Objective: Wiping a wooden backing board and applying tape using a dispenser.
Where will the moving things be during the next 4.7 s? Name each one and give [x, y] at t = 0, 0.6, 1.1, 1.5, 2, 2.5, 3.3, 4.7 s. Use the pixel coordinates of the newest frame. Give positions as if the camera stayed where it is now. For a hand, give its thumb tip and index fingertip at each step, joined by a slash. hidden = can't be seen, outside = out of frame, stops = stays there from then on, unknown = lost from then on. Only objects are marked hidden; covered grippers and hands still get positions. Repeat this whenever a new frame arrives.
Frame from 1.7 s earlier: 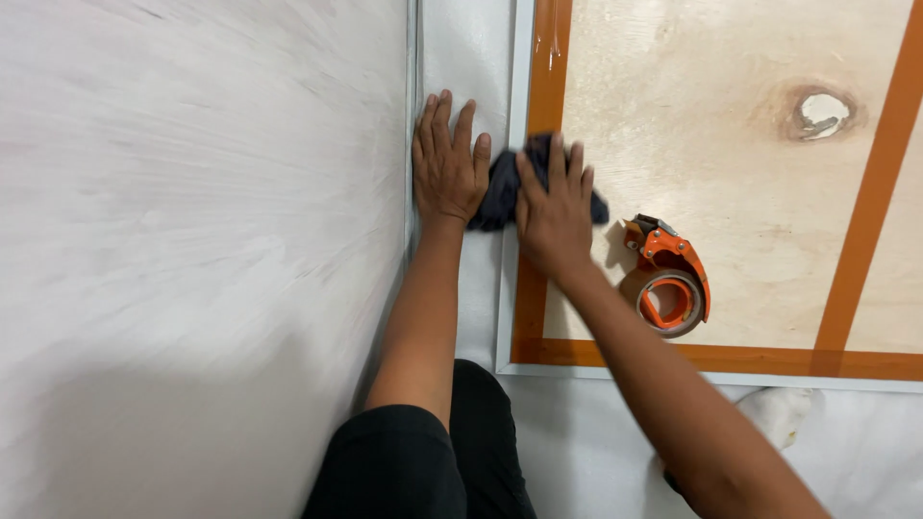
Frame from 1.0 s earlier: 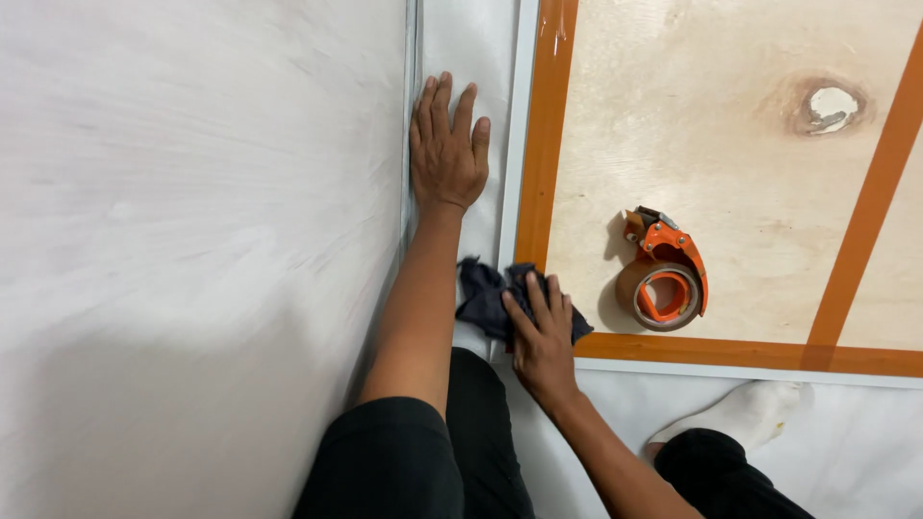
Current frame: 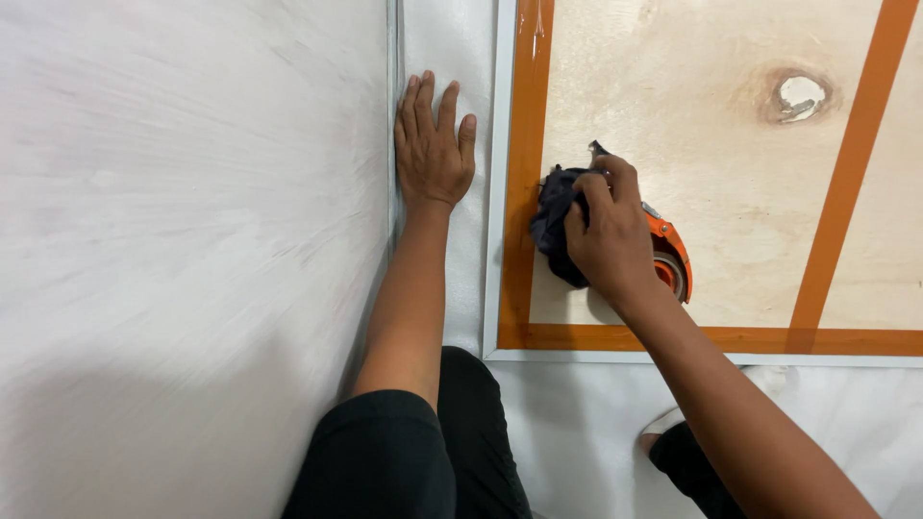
dark navy cloth: [565, 219] [565, 213] [569, 208] [551, 210] [507, 284] [522, 35] outside [812, 253]
left hand: [469, 116]/[452, 83] [517, 148]/[450, 78] [511, 141]/[451, 81] [511, 151]/[444, 85] [516, 153]/[448, 83] [514, 152]/[442, 82] [469, 119]/[438, 80] [527, 112]/[480, 47]
right hand: [574, 212]/[572, 197] [589, 181]/[579, 176] [579, 187]/[580, 167] [564, 236]/[541, 185] [518, 296]/[506, 262] [532, 55]/[524, 13] outside [817, 258]/[844, 226]

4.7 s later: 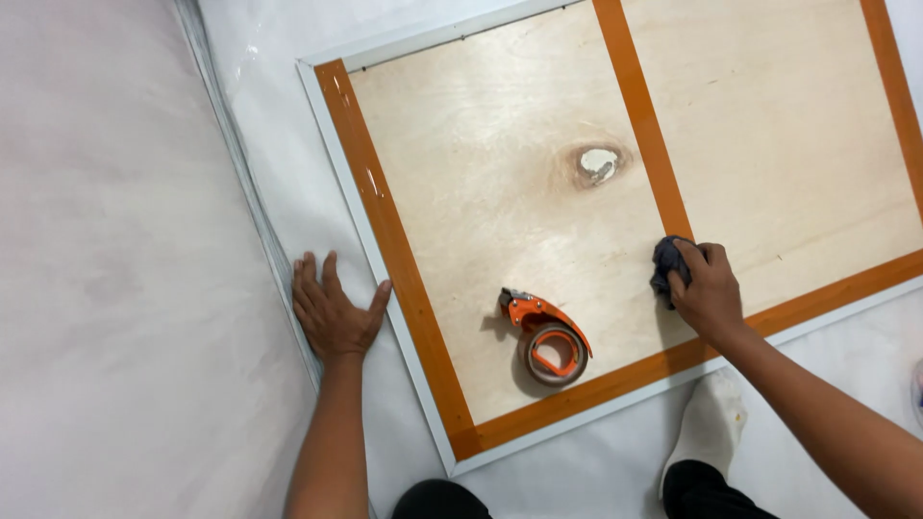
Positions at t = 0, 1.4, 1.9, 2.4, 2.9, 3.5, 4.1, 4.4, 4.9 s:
dark navy cloth: [669, 268] [587, 36] [599, 35] [585, 13] [589, 74] [591, 85] [712, 349] [793, 372] [767, 443]
orange tape dispenser: [548, 339] [548, 339] [548, 339] [548, 339] [548, 339] [548, 339] [548, 339] [548, 339] [506, 337]
left hand: [391, 281]/[332, 256] [375, 275]/[323, 246] [372, 275]/[319, 246] [376, 278]/[323, 251] [376, 279]/[322, 253] [371, 280]/[318, 255] [412, 328]/[354, 322] [520, 389]/[457, 394] [562, 371]/[477, 364]
right hand: [675, 270]/[677, 239] [581, 40]/outside [599, 29]/outside [580, 42]/[600, 7] [591, 102]/[595, 59] [584, 108]/[586, 68] [683, 338]/[667, 301] [694, 356]/[700, 328] [596, 375]/[582, 329]

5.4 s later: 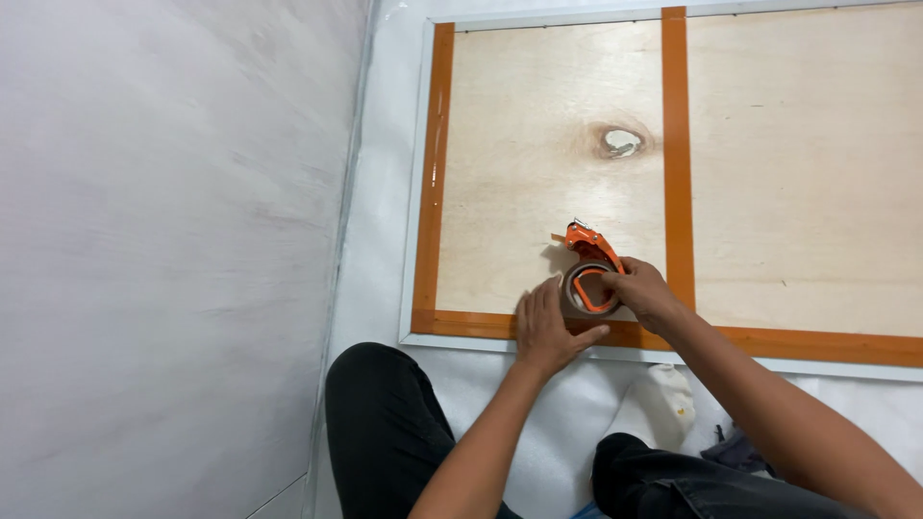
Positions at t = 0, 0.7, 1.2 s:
orange tape dispenser: [591, 271] [690, 269] [687, 260]
left hand: [605, 329]/[555, 276] [496, 274]/[437, 279] [498, 276]/[433, 270]
right hand: [598, 278]/[607, 270] [700, 288]/[693, 285] [696, 278]/[690, 265]

